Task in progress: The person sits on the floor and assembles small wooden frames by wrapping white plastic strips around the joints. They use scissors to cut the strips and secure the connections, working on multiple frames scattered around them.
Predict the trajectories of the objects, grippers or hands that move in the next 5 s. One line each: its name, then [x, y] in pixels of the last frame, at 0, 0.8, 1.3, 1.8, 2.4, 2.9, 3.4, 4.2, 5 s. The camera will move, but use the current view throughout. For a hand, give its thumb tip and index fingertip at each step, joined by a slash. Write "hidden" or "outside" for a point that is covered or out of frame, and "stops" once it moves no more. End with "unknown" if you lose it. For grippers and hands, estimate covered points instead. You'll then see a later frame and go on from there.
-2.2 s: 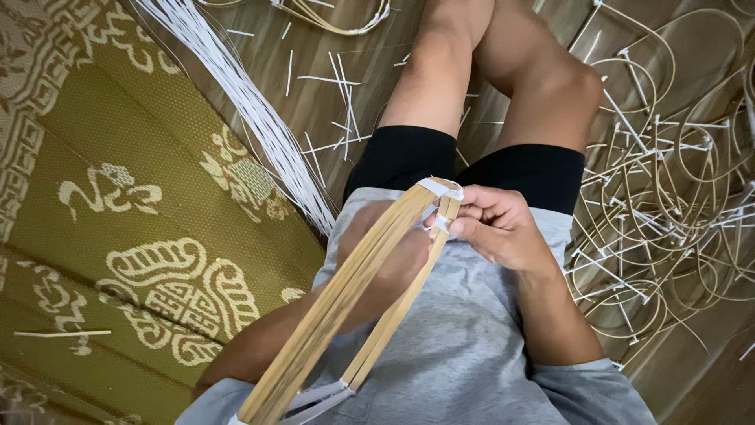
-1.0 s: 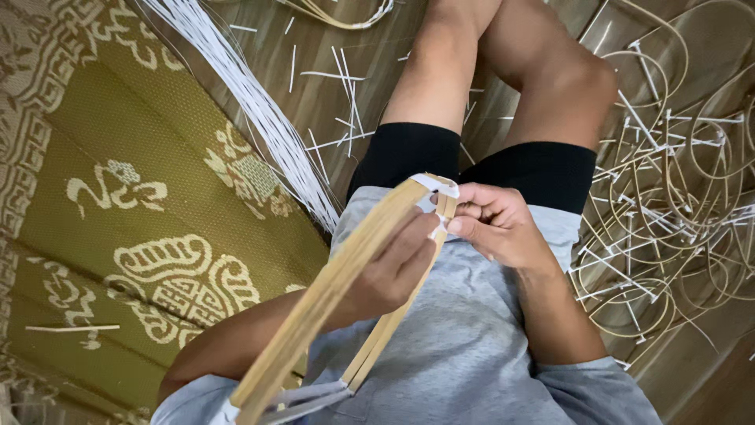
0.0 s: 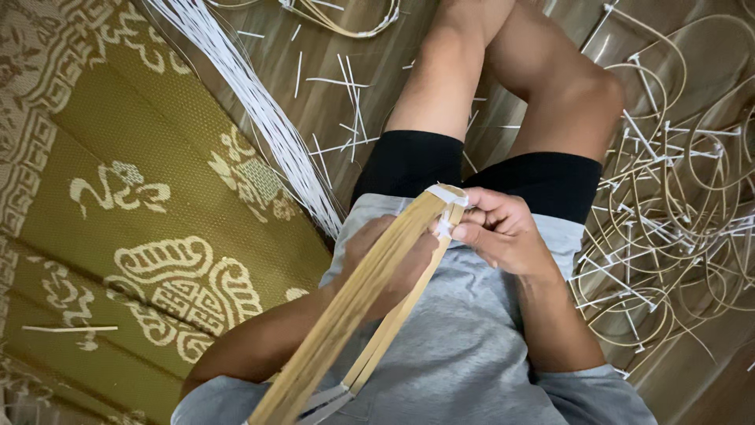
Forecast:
bound bundle of bamboo arch frames: [354, 313] [350, 310] [350, 309] [349, 312] [292, 300] [215, 148] [279, 147] [381, 181] [402, 207]
black scissors: hidden hidden hidden hidden hidden [565, 240] [543, 248] [471, 276] [389, 244]
left hand: [425, 248]/[429, 235] [423, 220]/[426, 211] [434, 227]/[432, 207] [413, 223]/[404, 218] [374, 224]/[383, 223] [189, 141]/[222, 139] [246, 194]/[289, 218] [282, 202]/[307, 234] [328, 228]/[349, 260]
right hand: [458, 228]/[445, 202] [446, 232]/[437, 190] [443, 235]/[433, 191] [432, 225]/[416, 189] [437, 214]/[420, 172] [610, 184]/[600, 188] [545, 240]/[551, 242] [465, 271]/[477, 244] [393, 257]/[413, 243]

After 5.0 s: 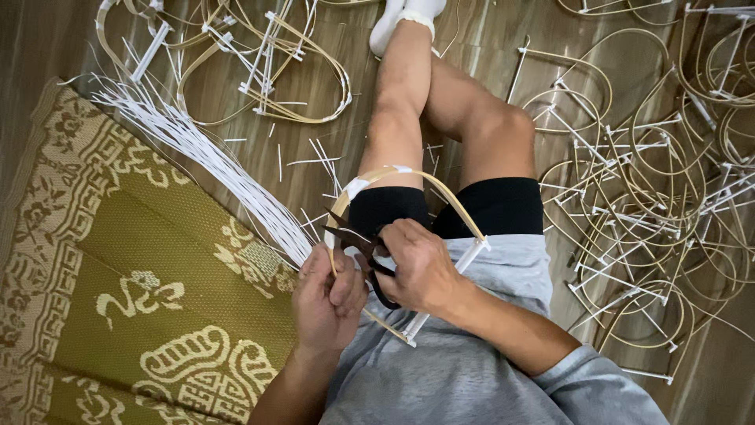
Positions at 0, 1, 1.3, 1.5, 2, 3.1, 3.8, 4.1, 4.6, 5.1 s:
bound bundle of bamboo arch frames: [403, 250] [190, 28] [186, 59] [186, 59] [186, 59] hidden hidden hidden hidden hidden
black scissors: [368, 250] [468, 233] [419, 200] [528, 183] hidden [539, 260] stops
bamboo arch frame with white crossbar: hidden hidden hidden hidden hidden [539, 125] [533, 109] [538, 113] [537, 93] [556, 98]
bamboo arch frame with white crossbar: hidden hidden hidden hidden hidden hidden [570, 76] [570, 91] [561, 106] [624, 106]
bamboo arch frame with white crossbar: hidden hidden hidden hidden hidden [568, 86] [591, 65] [598, 80] [617, 82] [689, 89]
left hand: [317, 249]/[337, 268] [308, 175]/[299, 149] [406, 229]/[406, 207] [379, 214]/[377, 202] [390, 167]/[387, 159] [379, 167]/[379, 164] [495, 152]/[495, 139] [557, 134]/[559, 134] [548, 150]/[554, 143] [555, 160]/[560, 148]
right hand: [377, 264]/[387, 245] [446, 233]/[466, 238] [422, 221]/[440, 212] [510, 191]/[520, 182] [518, 264]/[514, 261] [553, 119]/[579, 114] [569, 114]/[576, 98] [545, 143]/[555, 115] [564, 153]/[556, 144] [602, 149]/[597, 146]

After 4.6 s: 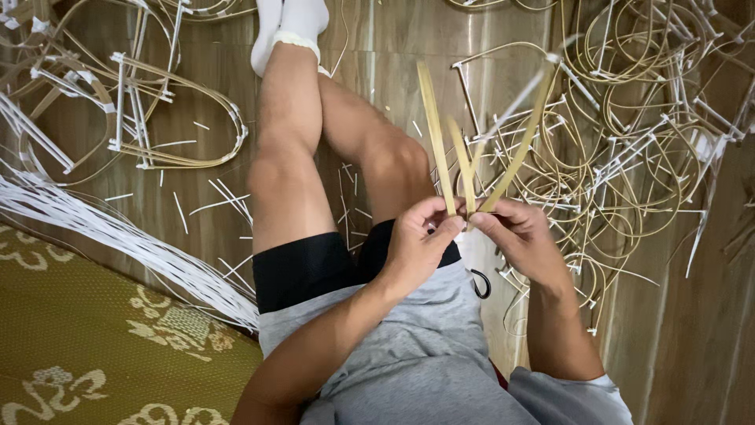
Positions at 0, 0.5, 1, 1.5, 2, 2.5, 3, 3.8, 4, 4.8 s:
bamboo arch frame with white crossbar: [436, 148] [457, 156] [477, 156] [496, 169] [476, 172] [421, 152] [413, 215] [290, 273] [280, 284] [263, 230]
bamboo arch frame with white crossbar: [464, 165] [529, 159] [508, 158] [518, 160] [499, 155] [472, 105] [432, 195] [287, 281] [273, 290] [259, 234]
bamboo arch frame with white crossbar: [517, 136] [592, 141] [558, 121] [600, 130] [603, 131] [643, 156] hidden hidden hidden hidden
left hand: [459, 221]/[464, 208] [468, 237]/[470, 222] [498, 206]/[501, 180] [507, 227]/[501, 215] [510, 220]/[519, 205] [464, 236]/[480, 233] [417, 277]/[444, 283] [234, 366]/[250, 346] [218, 375]/[234, 355] [251, 241]/[253, 248]
right hand: [477, 221]/[467, 209] [515, 211]/[510, 206] [504, 235]/[501, 219] [510, 243]/[511, 231] [507, 258]/[508, 251] [643, 179]/[632, 181] [526, 152]/[578, 98] [339, 236]/[289, 218] [332, 248]/[278, 242] [263, 232]/[246, 229]

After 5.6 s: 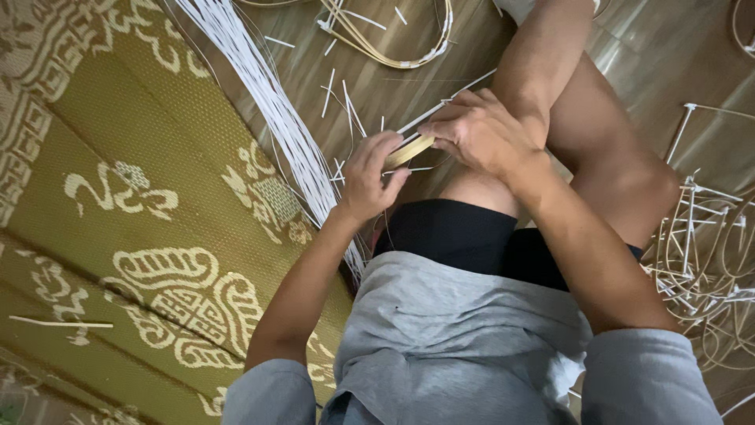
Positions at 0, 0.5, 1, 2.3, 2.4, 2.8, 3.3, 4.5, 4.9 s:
bamboo arch frame with white crossbar: [410, 146] [408, 139] [396, 144] [414, 140] [413, 140] [409, 137] [416, 139] [426, 124] [419, 131]
bamboo arch frame with white crossbar: [413, 152] [410, 144] [398, 149] [416, 145] [415, 145] [411, 142] [418, 143] [423, 121] [420, 111]
left hand: [403, 171]/[393, 143] [384, 158]/[382, 150] [309, 92]/[314, 65] [400, 151]/[399, 163] [398, 149]/[399, 163] [393, 147]/[393, 162] [398, 150]/[401, 159] [406, 131]/[409, 134] [400, 127]/[398, 122]
right hand: [433, 146]/[421, 129] [431, 139]/[421, 124] [430, 143]/[416, 126] [440, 135]/[417, 119] [439, 133]/[415, 114] [439, 130]/[414, 103] [442, 130]/[421, 112] [453, 134]/[445, 121] [441, 134]/[431, 127]

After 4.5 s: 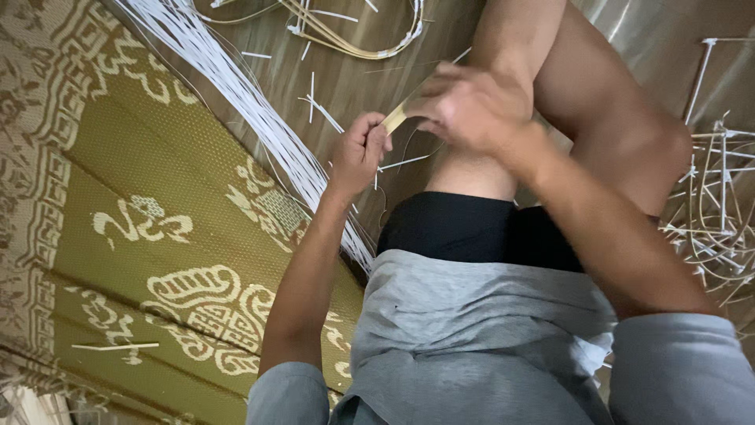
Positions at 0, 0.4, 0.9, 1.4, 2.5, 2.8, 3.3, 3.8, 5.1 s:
bamboo arch frame with white crossbar: [399, 118] [389, 128] [383, 140] [389, 133] [389, 128] [392, 127] [393, 129] [389, 61] [738, 145]
bamboo arch frame with white crossbar: [395, 116] [388, 106] [292, 73] [372, 107] [382, 120] [385, 122] [388, 125] [373, 64] [735, 140]
left hand: [381, 128]/[386, 130] [373, 125]/[371, 120] [287, 107]/[277, 83] [367, 131]/[366, 114] [373, 126]/[376, 135] [378, 121]/[378, 135] [381, 130]/[384, 141] [364, 127]/[360, 121] [722, 209]/[717, 197]
right hand: [425, 125]/[415, 113] [412, 128]/[401, 122] [414, 128]/[399, 123] [409, 127]/[404, 122] [412, 124]/[401, 118] [408, 120]/[398, 111] [410, 130]/[401, 117] [698, 101]/[707, 85] [631, 230]/[634, 229]

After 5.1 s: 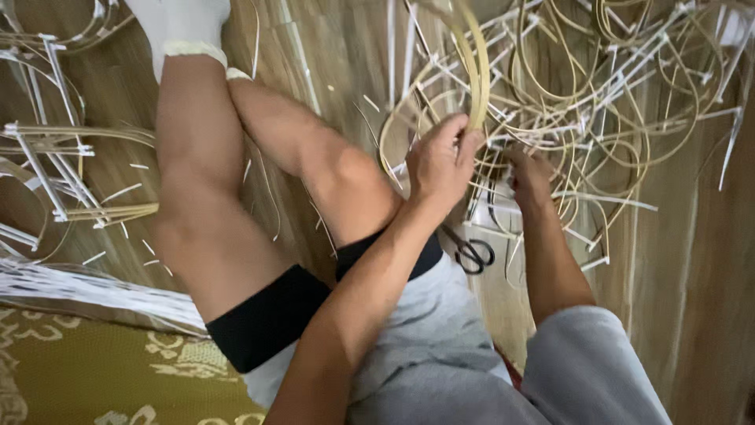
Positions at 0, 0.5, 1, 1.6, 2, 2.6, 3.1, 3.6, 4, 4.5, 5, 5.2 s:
bamboo arch frame with white crossbar: [442, 77] [454, 98] [462, 100] [468, 117] [436, 150] [422, 322] outside outside outside outside [48, 408] [94, 354]
bamboo arch frame with white crossbar: [434, 77] [442, 102] [447, 107] [431, 118] [384, 158] hidden hidden hidden hidden hidden hidden hidden
bamboo arch frame with white crossbar: hidden [505, 90] [506, 100] [509, 116] [475, 176] [462, 372] outside outside outside outside [60, 412] [103, 356]
left hand: [479, 136]/[471, 126] [494, 141]/[491, 125] [494, 148]/[497, 135] [499, 163]/[490, 153] [464, 207]/[497, 206] [379, 405]/[419, 400] outside outside outside outside outside/[95, 413] [82, 375]/[123, 368]
right hand: [505, 152]/[510, 147] [506, 122]/[508, 100] [505, 138]/[502, 124] [526, 190]/[521, 179] [593, 196]/[598, 174] [569, 240]/[644, 170] [496, 272]/[491, 230] [385, 321]/[374, 305] [296, 325]/[300, 309] outside [63, 397]/outside [101, 328]/[53, 355]

